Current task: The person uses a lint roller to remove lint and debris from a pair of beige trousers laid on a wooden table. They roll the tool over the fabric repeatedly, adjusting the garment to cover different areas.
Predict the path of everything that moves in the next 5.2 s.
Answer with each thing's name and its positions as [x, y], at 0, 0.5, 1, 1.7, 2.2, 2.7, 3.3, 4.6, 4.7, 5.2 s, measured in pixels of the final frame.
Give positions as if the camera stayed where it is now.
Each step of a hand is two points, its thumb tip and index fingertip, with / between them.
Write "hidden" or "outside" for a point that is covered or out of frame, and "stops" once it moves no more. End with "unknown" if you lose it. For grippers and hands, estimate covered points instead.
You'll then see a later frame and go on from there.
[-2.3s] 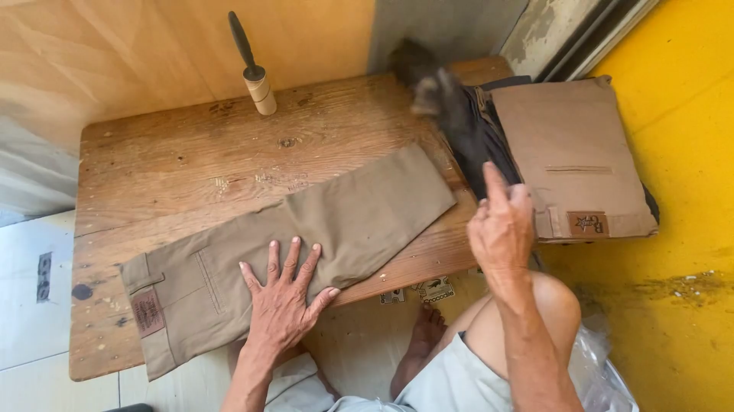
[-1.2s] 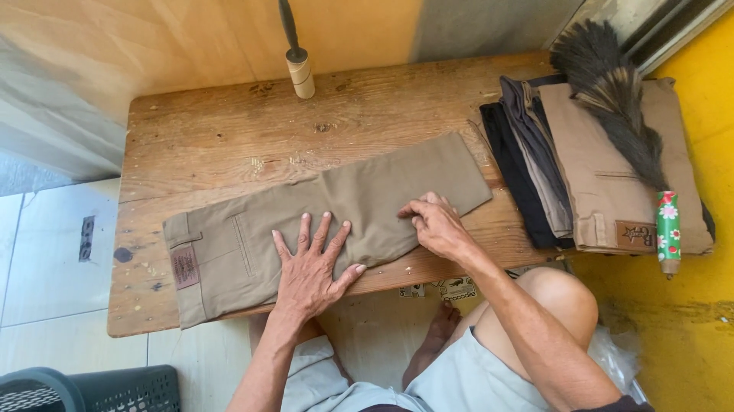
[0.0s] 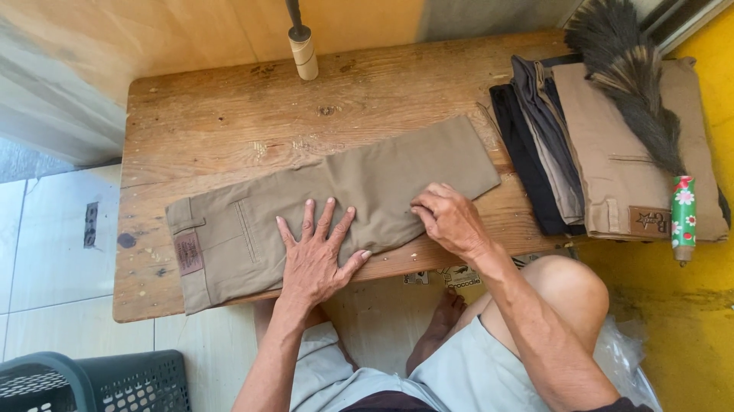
beige trousers: [333, 200] [333, 200] [328, 194] [330, 198] [307, 212] [299, 225] [343, 203] [349, 192] [352, 200] [333, 227]
left hand: [367, 254]/[354, 212] [366, 254]/[353, 212] [364, 251]/[351, 209] [362, 252]/[349, 211] [363, 255]/[350, 212] [372, 264]/[351, 241] [362, 264]/[319, 204] [308, 156]/[305, 154] [279, 170]/[274, 167] [246, 244]/[238, 233]
right hand: [415, 210]/[413, 209] [412, 211]/[417, 212] [413, 273]/[430, 286] [473, 200]/[481, 196] [397, 205]/[388, 197] [402, 225]/[392, 201] [492, 149]/[488, 132] [479, 210]/[474, 183] [475, 211]/[464, 187] [455, 205]/[469, 196]

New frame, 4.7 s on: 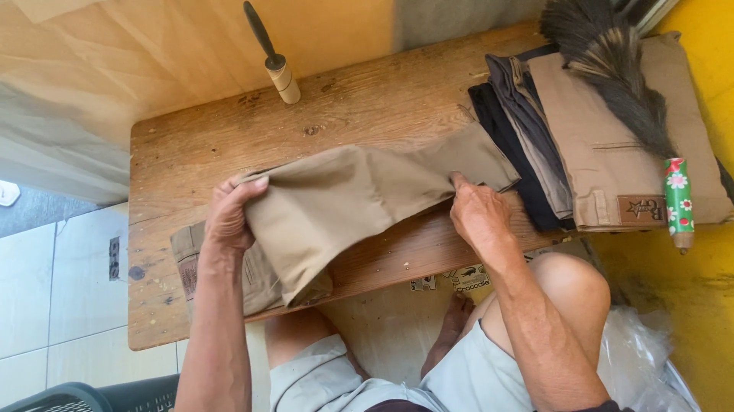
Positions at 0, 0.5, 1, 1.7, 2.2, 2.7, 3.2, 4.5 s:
beige trousers: [338, 206] [321, 233] [322, 228] [322, 226] [325, 232] [327, 228] [326, 223] [315, 236]
left hand: [266, 186]/[262, 183] [241, 257]/[233, 248] [257, 251]/[243, 250] [366, 249]/[351, 197] [366, 265]/[331, 199] [351, 239]/[317, 198] [358, 242]/[322, 196] [364, 239]/[323, 192]
right hand: [460, 204]/[448, 182] [437, 201]/[453, 190] [452, 179]/[464, 167] [399, 180]/[413, 154] [399, 174]/[419, 147] [395, 167]/[422, 140] [392, 177]/[423, 139] [280, 47]/[289, 41]

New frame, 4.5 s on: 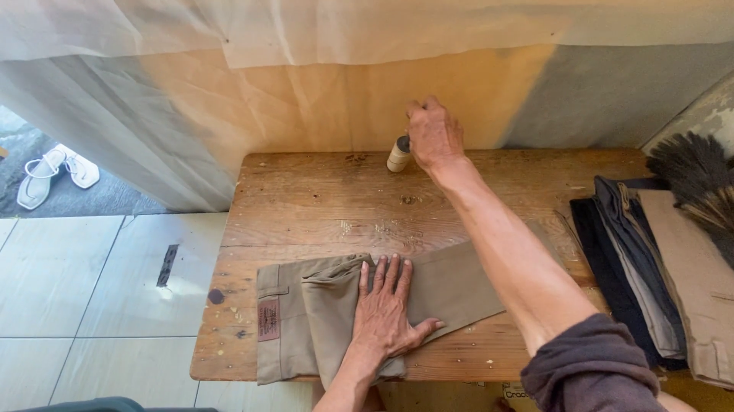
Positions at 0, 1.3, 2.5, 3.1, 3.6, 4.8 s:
beige trousers: [390, 303] [404, 295] [408, 296] [407, 293] [407, 293] [401, 286]
lint roller with dark handle: [405, 143] [502, 268] [516, 286] [505, 300] [498, 320] [436, 314]
left hand: [442, 321]/[407, 261] [439, 322]/[409, 262] [442, 324]/[411, 262] [445, 328]/[412, 261] [446, 325]/[412, 258] [427, 302]/[398, 249]
right hand: [406, 122]/[414, 118] [507, 296]/[502, 276] [521, 314]/[515, 296] [513, 329]/[506, 310] [507, 353]/[507, 331] [445, 345]/[437, 334]

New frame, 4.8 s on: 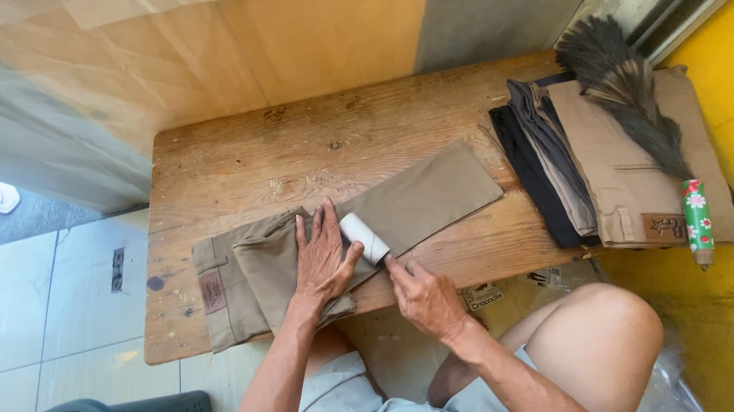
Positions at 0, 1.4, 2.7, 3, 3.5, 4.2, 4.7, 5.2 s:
lint roller with dark handle: [380, 254] [480, 168] [474, 169] [474, 168] [475, 168] [475, 169] [474, 171] [409, 202]
left hand: [365, 244]/[330, 201] [378, 217]/[345, 198] [405, 178]/[406, 170] [407, 173]/[406, 169] [409, 174]/[407, 171] [406, 170]/[407, 170] [387, 154]/[395, 160] [376, 263]/[338, 213]
right hand: [393, 279]/[386, 272] [480, 193]/[483, 175] [473, 193]/[476, 176] [474, 194]/[477, 176] [474, 194]/[477, 175] [475, 195]/[478, 178] [473, 195]/[477, 178] [416, 228]/[415, 203]

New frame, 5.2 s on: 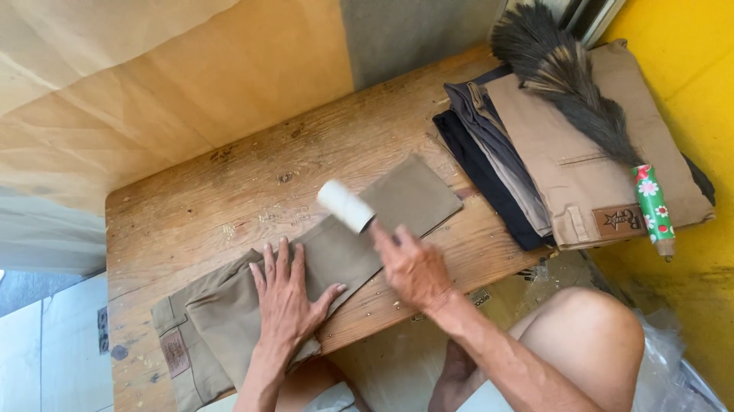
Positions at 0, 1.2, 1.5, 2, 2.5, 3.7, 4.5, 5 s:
beige trousers: [315, 269] [312, 265] [308, 260] [297, 262] stops
lint roller with dark handle: [365, 222] [420, 185] [432, 176] [425, 178] stops
left hand: [342, 288]/[297, 244] [344, 284]/[299, 242] [342, 273]/[301, 245] [364, 185]/[359, 166] [365, 194]/[369, 173] [348, 169]/[344, 163] [366, 188]/[351, 165] [362, 184]/[350, 165]
right hand: [375, 248]/[372, 221] [426, 204]/[428, 195] [436, 203]/[438, 185] [427, 200]/[428, 184] stops

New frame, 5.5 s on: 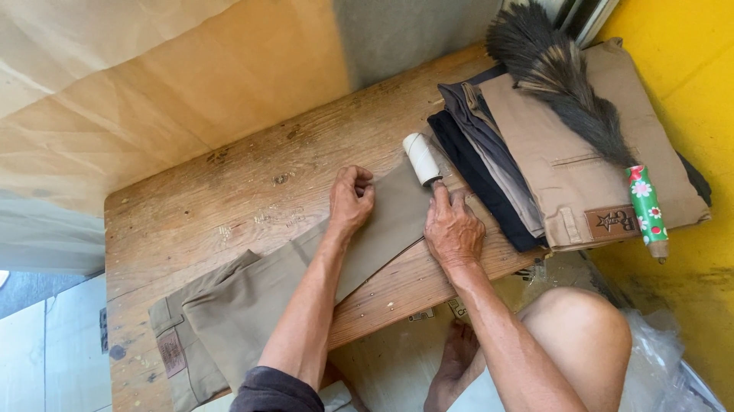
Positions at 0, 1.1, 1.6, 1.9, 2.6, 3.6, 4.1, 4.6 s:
beige trousers: [302, 263] [302, 263] [301, 263] [299, 264] [310, 268] stops
lint roller with dark handle: [431, 179] [430, 177] [431, 178] [431, 178] [434, 181] [426, 198] [384, 216] [440, 192]
left hand: [370, 189]/[369, 178] [367, 198]/[376, 187] [367, 186]/[366, 177] [375, 191]/[371, 176] [280, 197]/[267, 193] [332, 296]/[296, 260] stops
right hand: [434, 202]/[436, 189] [434, 202]/[436, 187] [434, 202]/[436, 187] [434, 202]/[436, 187] [436, 204]/[439, 191] [433, 219]/[435, 205] [390, 239]/[396, 233] [446, 213]/[450, 210]

